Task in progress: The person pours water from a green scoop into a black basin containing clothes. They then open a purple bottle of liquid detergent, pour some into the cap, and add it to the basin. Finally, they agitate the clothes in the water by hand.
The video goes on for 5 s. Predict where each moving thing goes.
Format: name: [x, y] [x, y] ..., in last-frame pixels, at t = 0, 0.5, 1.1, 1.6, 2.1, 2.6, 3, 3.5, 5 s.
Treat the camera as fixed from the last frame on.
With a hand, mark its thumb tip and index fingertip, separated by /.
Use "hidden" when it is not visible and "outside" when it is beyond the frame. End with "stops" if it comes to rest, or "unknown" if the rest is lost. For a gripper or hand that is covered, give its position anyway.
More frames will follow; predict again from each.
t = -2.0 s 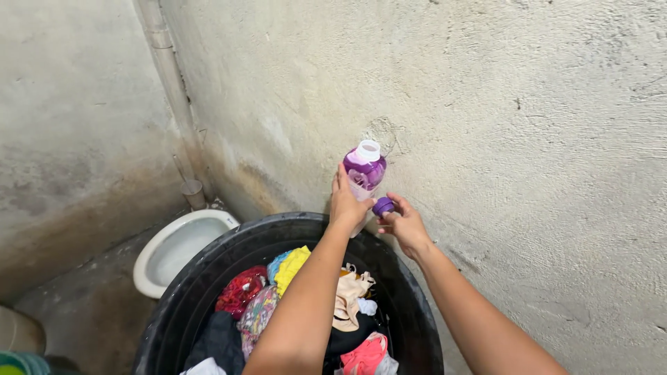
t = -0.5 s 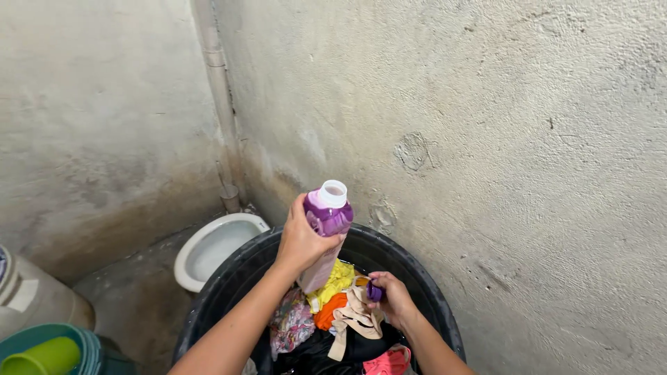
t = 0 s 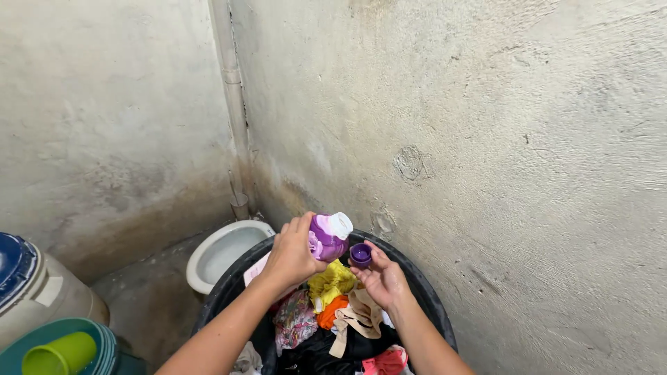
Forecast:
purple and pink detergent bottle: [298, 253] [294, 249] [289, 244] [284, 245] [282, 242] [279, 243] [275, 240] [274, 236] [270, 235]
purple bottle cap: [361, 254] [361, 242] [356, 242] [354, 241] [354, 243] [351, 241] stops
left hand: [325, 267]/[311, 213] [320, 267]/[318, 209] [315, 259]/[320, 205] [318, 258]/[319, 206] [307, 259]/[320, 206] [315, 253]/[319, 205] [304, 251]/[319, 204] stops
right hand: [374, 250]/[365, 242] [377, 237]/[365, 229] [371, 236]/[359, 228] [369, 238]/[358, 230] [369, 239]/[359, 231] [366, 239]/[355, 230] stops

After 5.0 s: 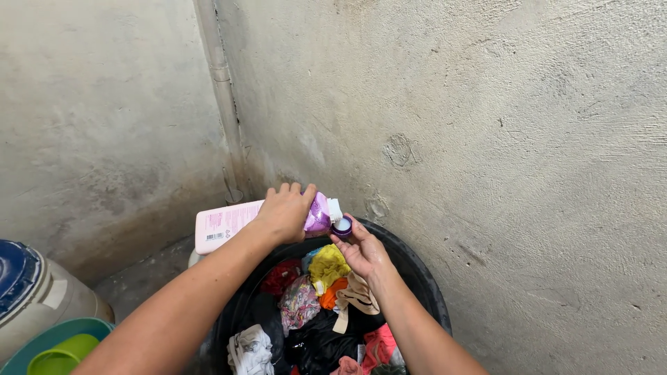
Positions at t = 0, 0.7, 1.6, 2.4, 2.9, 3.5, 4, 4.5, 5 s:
purple and pink detergent bottle: [268, 222] [286, 228] [241, 213] [147, 219] [63, 246] outside outside outside outside
purple bottle cap: [342, 226] [339, 225] [299, 228] [193, 226] [113, 237] [65, 252] [67, 259] [73, 258] [80, 251]
left hand: [297, 233]/[310, 189] [306, 231]/[293, 174] [249, 204]/[202, 168] [149, 207]/[84, 185] [57, 231]/outside outside outside outside outside
right hand: [356, 221]/[345, 215] [352, 221]/[341, 216] [312, 221]/[301, 218] [205, 217]/[194, 217] [124, 227]/[113, 228] [75, 242]/[65, 247] [75, 249]/[68, 251] [80, 249]/[73, 251] [86, 242]/[80, 244]

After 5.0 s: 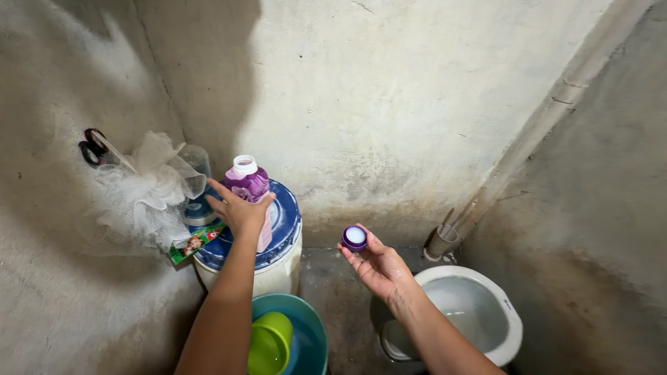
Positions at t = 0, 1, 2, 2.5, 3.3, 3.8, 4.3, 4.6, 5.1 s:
purple bottle cap: [355, 237] [652, 335] outside outside outside outside outside outside outside
left hand: [272, 195]/[207, 178] outside/[658, 302] outside outside outside outside outside outside outside
right hand: [370, 233]/[355, 227] outside/[650, 316] outside outside outside outside outside outside outside

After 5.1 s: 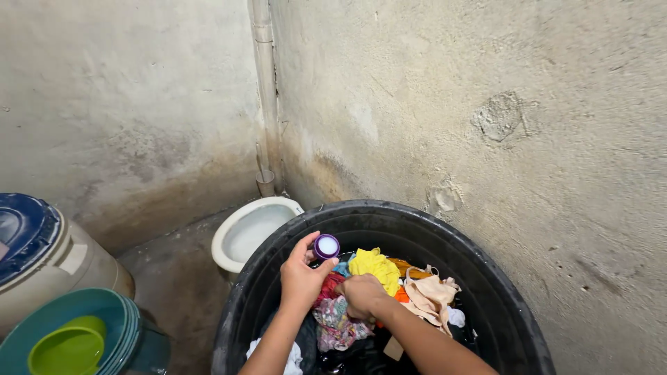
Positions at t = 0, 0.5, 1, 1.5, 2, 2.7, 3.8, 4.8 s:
purple bottle cap: [326, 247] [350, 236] [346, 237] [350, 206] [348, 192] [304, 248] [302, 261] [294, 265]
bunch of colorful wet clothes: [347, 301] [395, 320] [422, 338] [425, 338] [424, 340] [426, 330] stops
left hand: [335, 261]/[318, 234] [359, 251]/[341, 224] [355, 251]/[338, 223] [347, 222]/[353, 191] [341, 211]/[359, 189] [315, 258]/[295, 236] [312, 274]/[295, 249] [303, 280]/[286, 254]
right hand: [355, 308]/[343, 299] [437, 339]/[414, 319] [487, 370]/[468, 364] [440, 297]/[423, 287] [426, 291]/[411, 279] [336, 309]/[334, 290] [345, 306]/[348, 272] [337, 302]/[343, 285]

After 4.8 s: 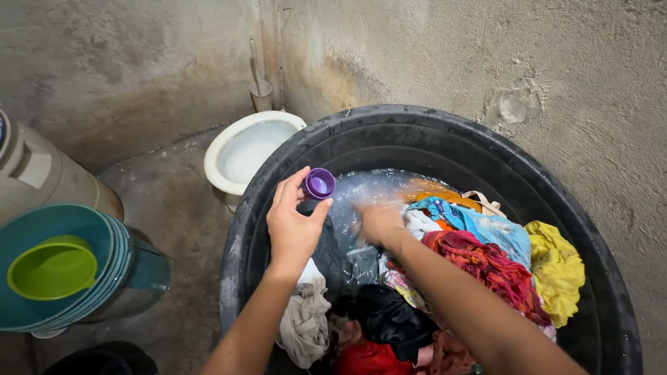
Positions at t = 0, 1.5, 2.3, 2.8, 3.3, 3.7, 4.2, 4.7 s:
purple bottle cap: [319, 183] [318, 192] [318, 191] [328, 187] [352, 149] [354, 127] [303, 89] [353, 96]
left hand: [329, 202]/[308, 169] [328, 207]/[308, 176] [327, 207]/[307, 177] [337, 204]/[320, 172] [362, 173]/[344, 132] [367, 148]/[338, 109] [318, 106]/[290, 73] [343, 105]/[357, 86]
right hand: [354, 233]/[359, 215] [355, 228]/[366, 194] [361, 217]/[374, 187] [365, 198]/[372, 197] [408, 193]/[411, 182] [377, 179]/[396, 151] [360, 166]/[377, 132] [309, 199]/[314, 183]

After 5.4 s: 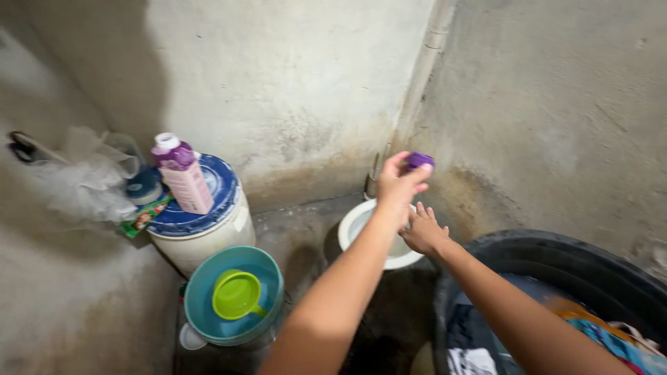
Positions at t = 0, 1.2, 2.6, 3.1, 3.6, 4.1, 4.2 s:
purple bottle cap: [420, 162] [167, 155] [179, 132] [172, 134] [175, 134] stops
left hand: [426, 168]/[408, 153] [171, 153]/[163, 150] [180, 139]/[178, 122] [196, 150]/[162, 137] stops
right hand: [397, 230]/[405, 204] [234, 177]/[233, 153] [189, 134]/[184, 119] [174, 141]/[167, 126] [181, 138]/[170, 128] [171, 143]/[192, 132] [168, 142]/[191, 132]

